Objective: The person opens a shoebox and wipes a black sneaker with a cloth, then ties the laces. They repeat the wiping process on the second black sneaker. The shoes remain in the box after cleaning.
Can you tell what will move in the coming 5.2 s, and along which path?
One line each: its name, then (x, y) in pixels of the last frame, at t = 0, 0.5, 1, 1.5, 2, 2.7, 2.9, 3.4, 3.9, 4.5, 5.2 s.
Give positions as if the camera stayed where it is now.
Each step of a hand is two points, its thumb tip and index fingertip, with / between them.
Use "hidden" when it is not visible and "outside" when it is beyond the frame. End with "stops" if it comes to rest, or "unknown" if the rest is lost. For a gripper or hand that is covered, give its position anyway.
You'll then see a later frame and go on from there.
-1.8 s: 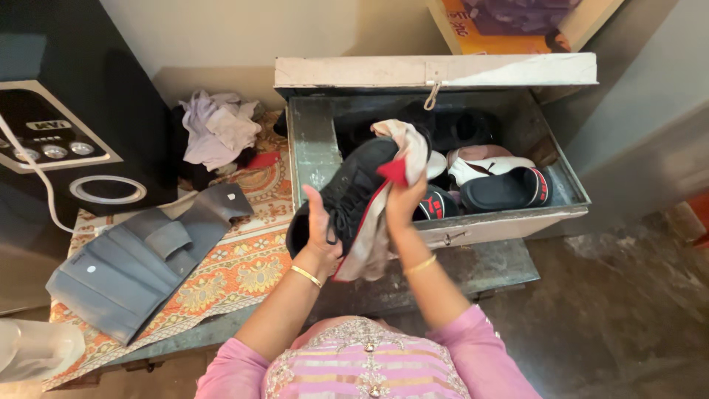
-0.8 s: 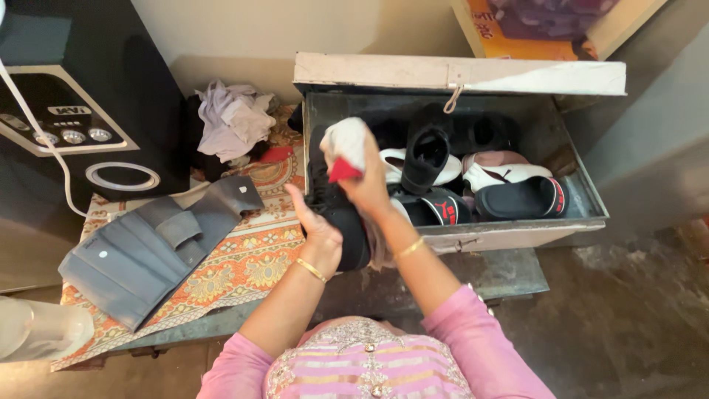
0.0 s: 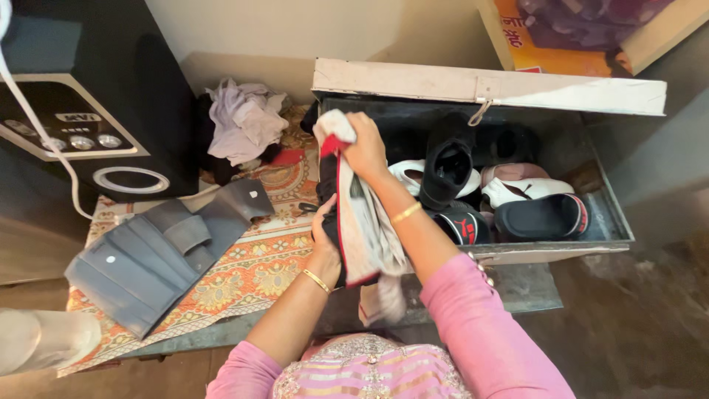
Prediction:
black lace-up sneaker: (330, 194) (339, 203) (331, 199) (332, 198) (356, 207) (331, 199) (329, 200) (343, 190) (359, 197) (363, 179) (344, 219)
white cloth with red trim: (354, 194) (367, 236) (360, 210) (357, 196) (387, 265) (357, 191) (357, 188) (369, 226) (389, 276) (475, 252) (363, 224)
left hand: (330, 203)/(345, 198) (333, 194)/(350, 191) (332, 203)/(340, 193) (340, 201)/(362, 194) (346, 192)/(360, 190) (336, 205)/(354, 192) (336, 201)/(349, 188) (339, 187)/(342, 206) (348, 189)/(361, 183) (391, 195)/(379, 174) (362, 228)/(358, 210)
right hand: (336, 139)/(344, 122) (371, 226)/(369, 209) (336, 163)/(344, 133) (347, 149)/(339, 126) (368, 283)/(375, 266) (334, 135)/(337, 108) (344, 129)/(341, 111) (362, 234)/(370, 207) (378, 298)/(380, 285) (497, 237)/(507, 217) (319, 255)/(308, 247)

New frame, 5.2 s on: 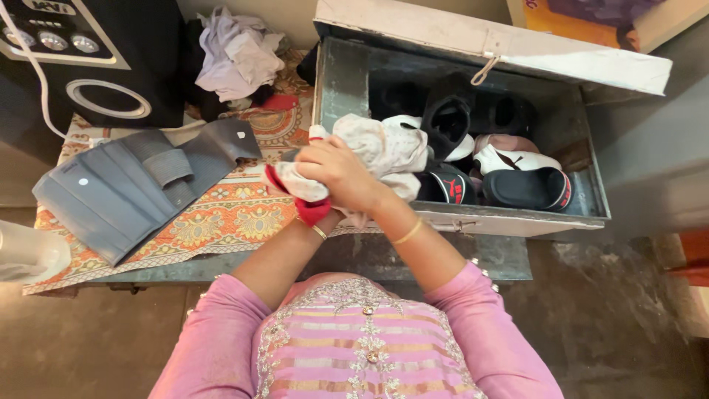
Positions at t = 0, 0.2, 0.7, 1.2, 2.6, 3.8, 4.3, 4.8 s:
black lace-up sneaker: (339, 162) (332, 172) (347, 167) (360, 163) (366, 180) (367, 173) (362, 179) (359, 172)
white cloth with red trim: (360, 161) (383, 154) (354, 156) (413, 151) (414, 159) (412, 152) (401, 140) (399, 146)
left hand: (355, 176)/(353, 157) (373, 177)/(376, 156) (329, 166)/(321, 158) (374, 177)/(372, 152) (380, 151)/(387, 147) (364, 260)/(360, 290) (334, 190)/(331, 191) (335, 190)/(336, 189)
right hand: (310, 187)/(300, 176) (372, 161)/(371, 144) (295, 177)/(282, 167) (409, 135)/(423, 117) (372, 140)/(379, 130) (420, 132)/(411, 136) (384, 143)/(415, 115) (384, 144)/(408, 119)

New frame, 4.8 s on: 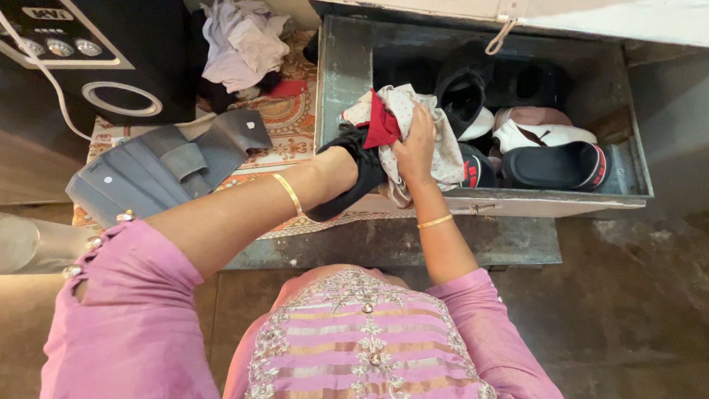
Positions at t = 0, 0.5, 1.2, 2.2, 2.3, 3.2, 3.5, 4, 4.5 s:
black lace-up sneaker: (360, 161) (360, 156) (367, 162) (365, 164) (364, 164) (375, 151) (370, 161) (358, 165) (361, 187)
white cloth with red trim: (401, 131) (403, 130) (403, 128) (392, 122) (393, 124) (407, 124) (404, 129) (401, 125) (387, 135)
left hand: (336, 180)/(338, 180) (333, 180)/(334, 178) (346, 199)/(345, 199) (368, 186)/(366, 186) (376, 180)/(372, 180) (386, 181)/(384, 173) (359, 195)/(365, 184) (358, 198)/(359, 197) (377, 222)/(370, 223)
right hand: (385, 129)/(410, 101) (388, 129)/(414, 102) (402, 129)/(418, 103) (384, 110)/(396, 92) (392, 116)/(399, 99) (403, 124)/(409, 108) (401, 131)/(410, 106) (387, 136)/(398, 105) (374, 134)/(372, 109)

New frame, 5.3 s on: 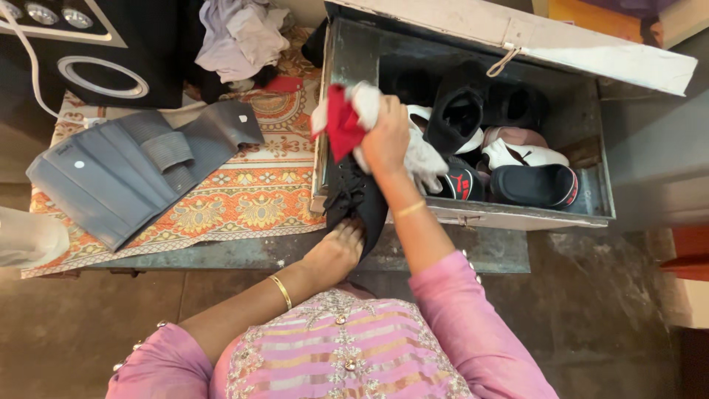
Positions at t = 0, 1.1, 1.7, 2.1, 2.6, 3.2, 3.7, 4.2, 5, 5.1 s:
black lace-up sneaker: (354, 194) (339, 152) (342, 141) (338, 145) (342, 154) (341, 149) (340, 144) (342, 137) (359, 111) (354, 133)
white cloth with red trim: (371, 127) (364, 108) (383, 154) (370, 106) (379, 117) (386, 134) (386, 100) (390, 154) (463, 160) (463, 136)
left hand: (350, 255)/(357, 233) (364, 220)/(336, 208) (368, 198)/(343, 197) (364, 199)/(337, 200) (365, 188)/(339, 194) (367, 200)/(341, 196) (352, 182)/(344, 186) (353, 134)/(360, 157) (376, 128)/(369, 113) (370, 144)/(370, 124)
right hand: (363, 118)/(376, 99) (351, 97)/(356, 68) (359, 163)/(363, 144) (353, 101)/(368, 82) (366, 113)/(367, 92) (367, 123)/(386, 99) (353, 72)/(367, 43) (373, 161)/(387, 138) (485, 165)/(509, 147) (467, 146)/(491, 131)

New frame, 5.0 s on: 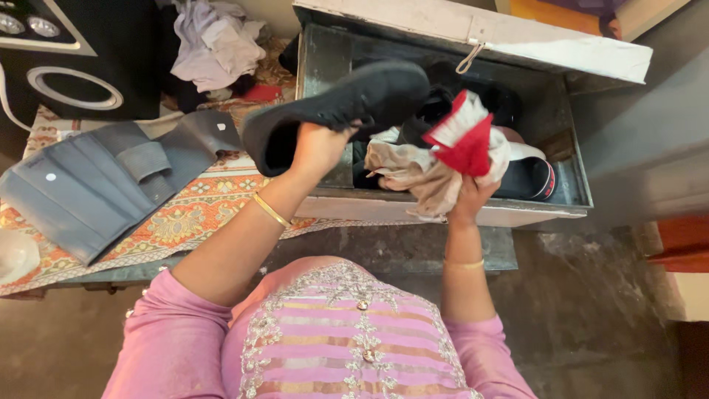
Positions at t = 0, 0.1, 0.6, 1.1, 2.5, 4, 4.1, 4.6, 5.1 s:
black lace-up sneaker: (338, 111) (335, 133) (303, 180) (309, 178) (332, 170) (327, 158) (337, 141) (332, 158) (329, 150)
white cloth with red trim: (443, 155) (440, 132) (350, 150) (354, 143) (364, 135) (364, 149) (365, 167) (373, 123) (360, 171)
left hand: (355, 127)/(348, 112) (352, 144)/(350, 124) (345, 154)/(340, 127) (355, 179)/(361, 159) (364, 169)/(362, 146) (287, 123)/(342, 120) (284, 121)/(337, 124) (285, 127)/(336, 122) (285, 134)/(325, 124)
right hand: (465, 159)/(486, 141) (445, 141)/(468, 125) (329, 164)/(322, 149) (326, 161)/(317, 142) (362, 129)/(366, 124) (347, 146)/(362, 120) (337, 165)/(351, 142) (355, 100)/(371, 71) (336, 171)/(358, 140)

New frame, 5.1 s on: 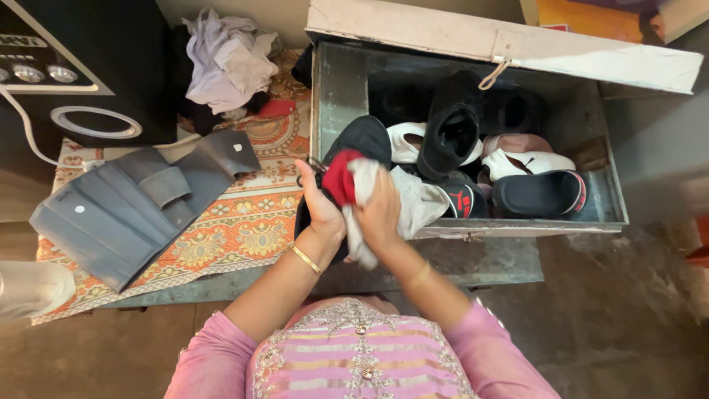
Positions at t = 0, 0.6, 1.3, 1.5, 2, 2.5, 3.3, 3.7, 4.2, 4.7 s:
black lace-up sneaker: (343, 177) (335, 178) (336, 187) (337, 187) (334, 189) (340, 185) (338, 181) (338, 178) (333, 191) (338, 182)
white cloth with red trim: (377, 197) (374, 171) (373, 144) (370, 157) (368, 189) (373, 157) (374, 147) (373, 187) (370, 158) (377, 161)
left hand: (297, 166)/(338, 150) (294, 157)/(328, 141) (297, 163)/(330, 146) (298, 160)/(330, 143) (305, 166)/(337, 148) (304, 161)/(327, 144) (305, 162)/(332, 146) (304, 157)/(340, 157) (304, 164)/(324, 150) (312, 154)/(345, 140)
right hand: (352, 197)/(373, 165) (355, 150)/(370, 129) (351, 105)/(369, 84) (351, 122)/(364, 98) (346, 161)/(358, 142) (352, 123)/(371, 101) (354, 109)/(367, 97) (356, 184)/(362, 165) (348, 129)/(364, 110) (350, 152)/(365, 140)

